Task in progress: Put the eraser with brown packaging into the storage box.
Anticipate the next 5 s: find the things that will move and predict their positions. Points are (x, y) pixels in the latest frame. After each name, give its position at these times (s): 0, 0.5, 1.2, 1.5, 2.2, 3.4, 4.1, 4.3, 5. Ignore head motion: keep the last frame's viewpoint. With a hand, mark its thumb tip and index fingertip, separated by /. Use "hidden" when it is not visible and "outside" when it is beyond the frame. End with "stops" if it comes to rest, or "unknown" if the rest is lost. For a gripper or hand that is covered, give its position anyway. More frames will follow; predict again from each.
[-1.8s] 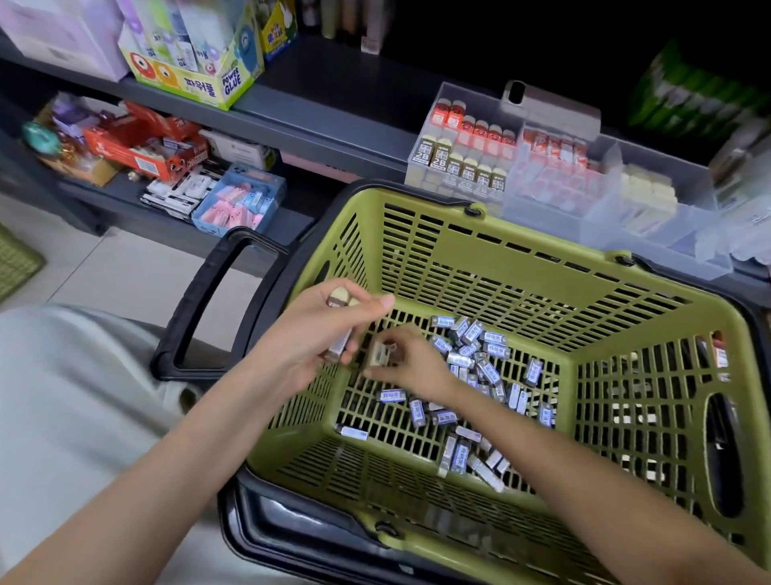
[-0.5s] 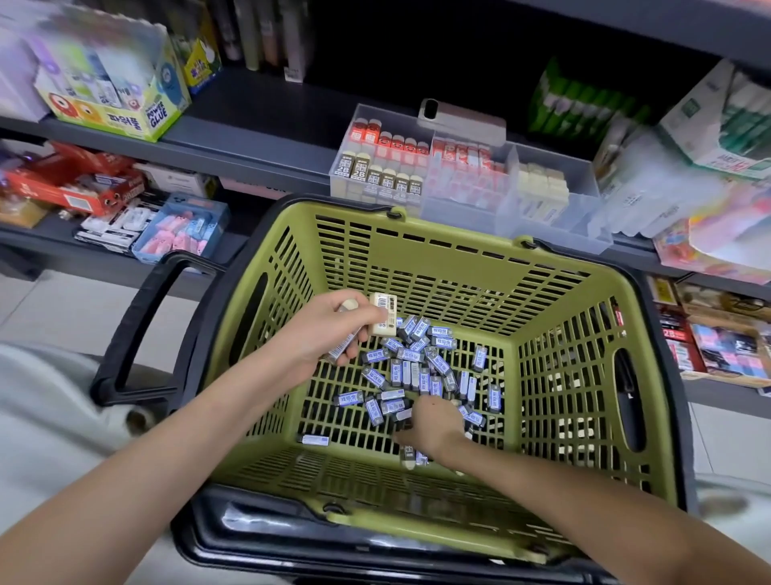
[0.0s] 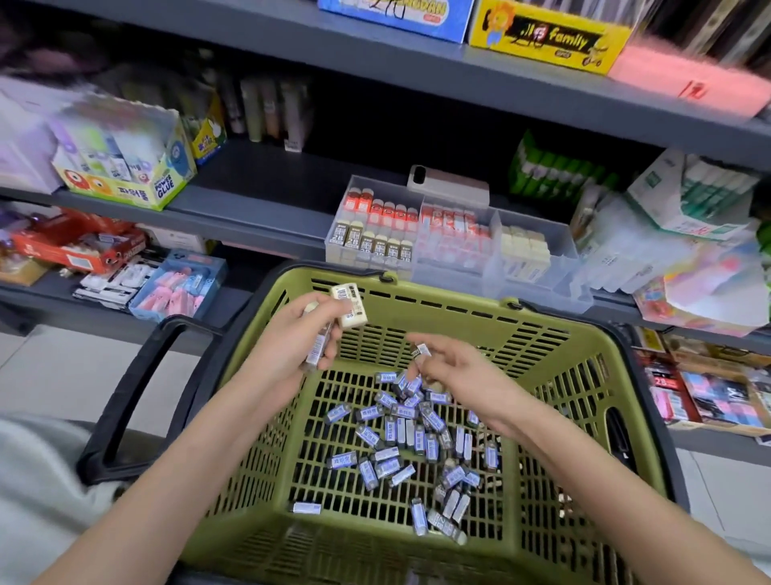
cream eraser with barcode: (349, 305) (306, 194) (316, 206) (321, 199) (571, 231) hidden hidden hidden hidden
brown 2B eraser: (420, 355) (410, 208) (370, 240) hidden hidden hidden hidden hidden hidden
bunch of brown 2B erasers: (318, 338) (293, 234) (299, 244) (302, 245) (397, 247) (437, 252) (299, 232) (316, 234) (299, 236)
left hand: (352, 305)/(345, 316) (307, 197)/(304, 209) (317, 209)/(319, 217) (327, 203)/(332, 215) (411, 237)/(426, 216) (464, 244)/(463, 226) (312, 211)/(313, 206) (325, 210)/(327, 207) (320, 210)/(324, 214)
right hand: (416, 363)/(403, 338) (380, 221)/(392, 228) (372, 231)/(371, 227) (334, 205)/(332, 215) (574, 227)/(583, 219) (534, 214)/(533, 230) (386, 218)/(386, 229) (394, 230)/(384, 230) (404, 191)/(398, 186)

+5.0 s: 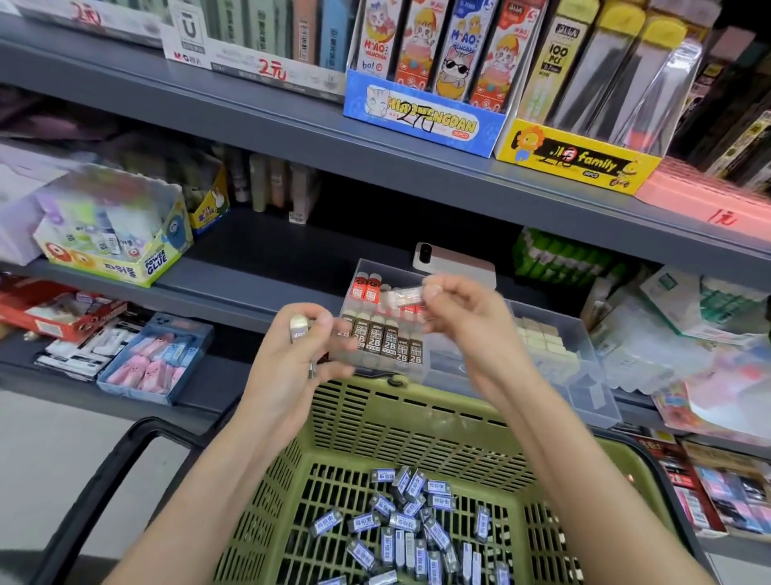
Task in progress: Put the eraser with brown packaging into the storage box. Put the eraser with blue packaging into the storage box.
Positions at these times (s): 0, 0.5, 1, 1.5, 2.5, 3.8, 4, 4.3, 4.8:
bunch of brown 2B erasers: (302, 341) (323, 335) (371, 342) (421, 330) hidden hidden hidden hidden hidden
brown 2B eraser: (404, 297) (405, 341) hidden hidden hidden hidden hidden hidden hidden
brown 2B eraser: hidden hidden hidden hidden hidden hidden (418, 575) (380, 536) (383, 534)
brown 2B eraser: hidden hidden hidden hidden hidden hidden hidden outside (416, 580)
left hand: (328, 312)/(332, 317) (322, 318)/(339, 297) (367, 330)/(388, 325) (403, 362)/(406, 355) (395, 379)/(393, 355) outside/(428, 551) outside/(433, 567) (379, 521)/(391, 508) (402, 500)/(414, 502)
right hand: (421, 294)/(414, 289) (401, 323)/(401, 331) (373, 327)/(367, 312) (410, 307)/(409, 297) (437, 367)/(435, 364) (424, 579)/outside outside outside (424, 520)/(427, 498)

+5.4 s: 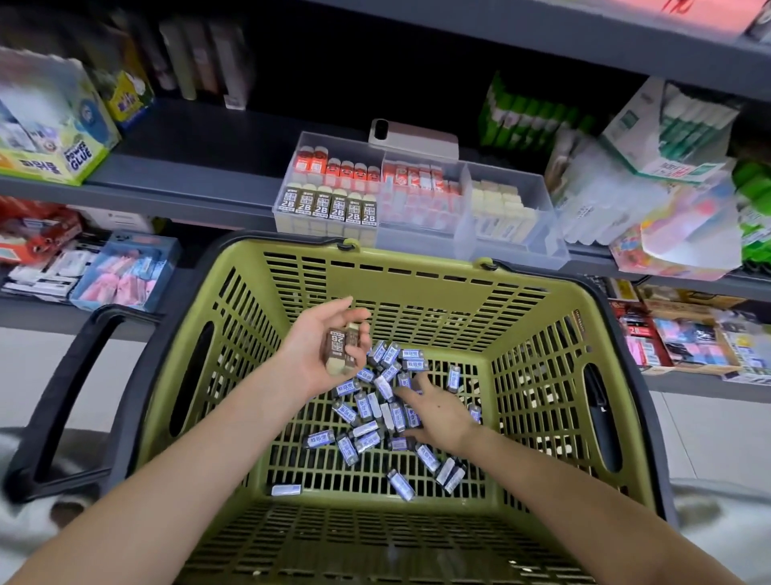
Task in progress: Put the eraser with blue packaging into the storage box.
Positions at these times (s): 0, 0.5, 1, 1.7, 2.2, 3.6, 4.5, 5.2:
brown 2B eraser: (336, 351) (341, 372) hidden hidden hidden (336, 198) (326, 194) (314, 189)
brown 2B eraser: (352, 339) hidden hidden (359, 329) (315, 213) hidden hidden (304, 208)
bunch of blue erasers: (407, 410) (406, 386) (352, 336) (362, 295) (310, 174) (312, 193) (303, 188) (285, 175)
blue eraser: hidden hidden hidden (402, 245) (412, 199) hidden hidden (393, 236)
blue eraser: hidden hidden hidden (389, 299) (338, 174) (357, 166) hidden (427, 187)
blue eraser: hidden hidden hidden hidden (319, 145) (304, 159) (294, 151) (280, 147)
left hand: (361, 307)/(374, 319) (369, 327)/(378, 345) (342, 284)/(376, 306) (388, 248)/(406, 274) (330, 128)/(344, 133) (334, 167)/(333, 146) (320, 156)/(315, 135) (307, 151)/(298, 128)
right hand: (404, 431)/(396, 386) (387, 405)/(386, 365) (325, 362)/(325, 316) (414, 211)/(400, 245) (401, 209)/(417, 213) (355, 179)/(363, 189) (351, 157)/(361, 197) (423, 186)/(419, 184)

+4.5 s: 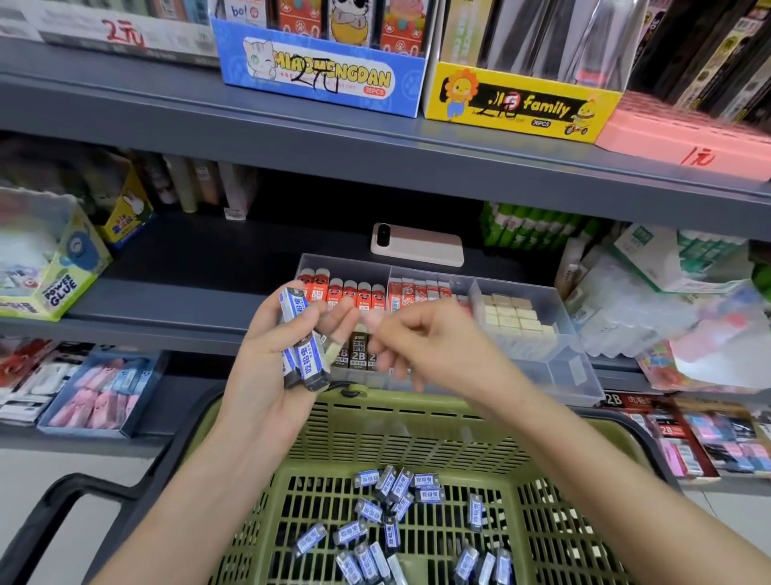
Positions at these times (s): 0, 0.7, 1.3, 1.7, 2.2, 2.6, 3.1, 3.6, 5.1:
brown 2B eraser: (329, 349) (314, 344) (312, 345) (314, 345) (320, 358) (335, 376) (317, 359) (325, 365) (349, 382)
brown 2B eraser: hidden (304, 368) (301, 369) (303, 369) (309, 394) (318, 408) (307, 394) (316, 400) (326, 391)
bunch of blue erasers: (302, 344) (283, 332) (282, 334) (285, 333) (297, 367) (312, 384) (292, 367) (299, 372) hidden
blue eraser: hidden (440, 324) (414, 352) (403, 358) stops
blue eraser: (293, 304) (278, 301) (279, 302) (284, 300) (328, 309) (359, 329) (403, 343) (402, 346) (411, 346)
left hand: (322, 311)/(317, 281) (308, 305)/(298, 279) (310, 310)/(304, 281) (311, 308)/(306, 278) (322, 300)/(358, 291) (353, 319)/(367, 324) (322, 308)/(339, 293) (328, 310)/(345, 295) (326, 298)/(354, 333)
right hand: (357, 314)/(369, 356) (435, 323)/(431, 320) (407, 343)/(399, 335) (417, 346)/(400, 346) (403, 305)/(387, 304) (367, 314)/(360, 318) (420, 329)/(421, 346) (418, 337)/(421, 350) (462, 306)/(449, 303)

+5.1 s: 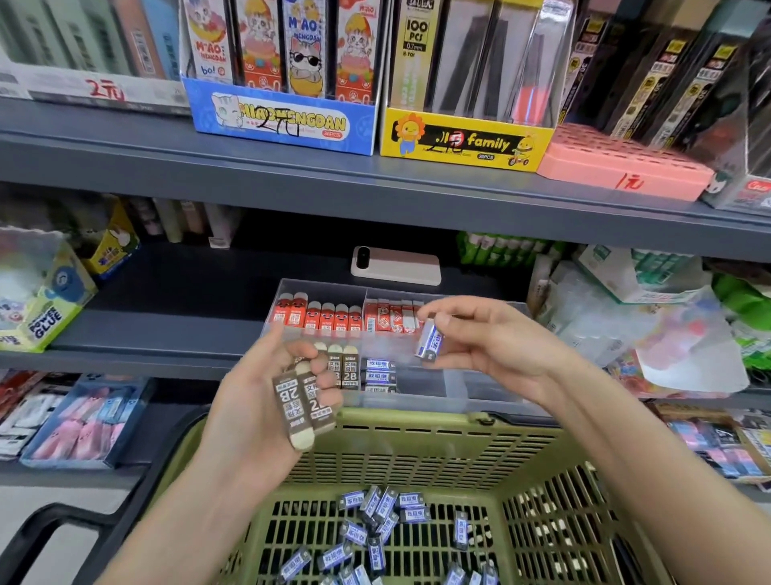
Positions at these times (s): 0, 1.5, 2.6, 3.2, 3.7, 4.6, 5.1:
brown 2B eraser: (316, 400) (318, 377) (266, 354) hidden hidden hidden (262, 352)
brown 2B eraser: (293, 410) (308, 399) (209, 371) (281, 341) (299, 346) (283, 359) (281, 352)
left hand: (293, 321)/(319, 354) (308, 343)/(322, 327) (181, 326)/(192, 313) (242, 340)/(254, 307) (270, 358)/(282, 338) (256, 362)/(268, 331) (329, 487)/(338, 465)
right hand: (427, 324)/(414, 322) (316, 393)/(324, 393) (266, 345)/(281, 380) (284, 345)/(283, 335) (291, 349)/(291, 329) (283, 348)/(283, 339) (396, 533)/(369, 489)

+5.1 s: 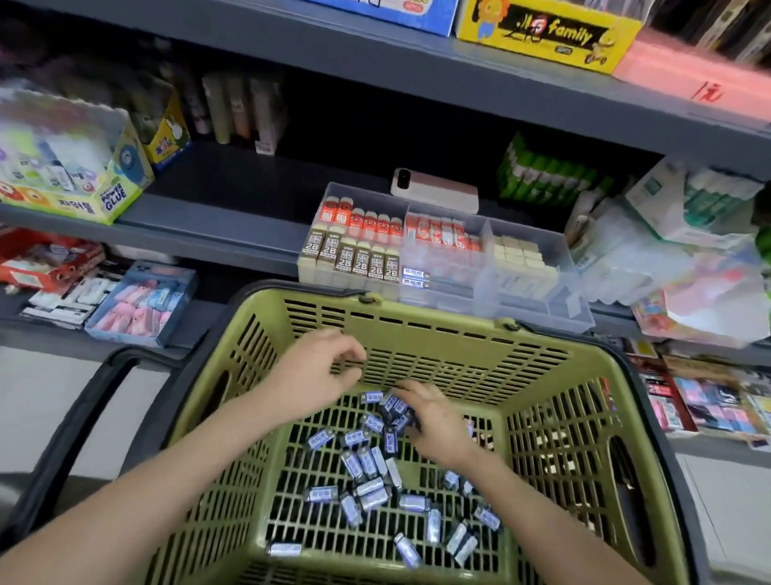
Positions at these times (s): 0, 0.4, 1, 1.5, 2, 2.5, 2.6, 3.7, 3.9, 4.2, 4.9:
handful of blue erasers: (396, 411) (405, 430) (398, 407) (375, 417) (383, 433) (390, 435) (388, 433) (366, 243) (364, 238) (357, 245) (365, 246)
blue eraser: hidden hidden hidden (435, 428) (435, 428) (435, 427) (435, 428) (459, 260) (454, 273) (446, 287) (448, 291)
left hand: (362, 368)/(370, 353) (365, 453)/(380, 406) (391, 372)/(409, 390) (402, 416)/(401, 400) (412, 431)/(402, 416) (421, 437)/(412, 425) (420, 434)/(411, 424) (395, 224)/(384, 229) (395, 220)/(384, 226) (393, 231)/(382, 228) (389, 227)/(390, 228)
right hand: (411, 424)/(389, 388) (399, 450)/(404, 405) (386, 421)/(395, 407) (441, 431)/(464, 420) (434, 463)/(446, 449) (443, 425)/(435, 406) (435, 434)/(427, 406) (460, 261)/(471, 254) (451, 275)/(452, 262) (444, 287)/(456, 278) (446, 234)/(453, 255)

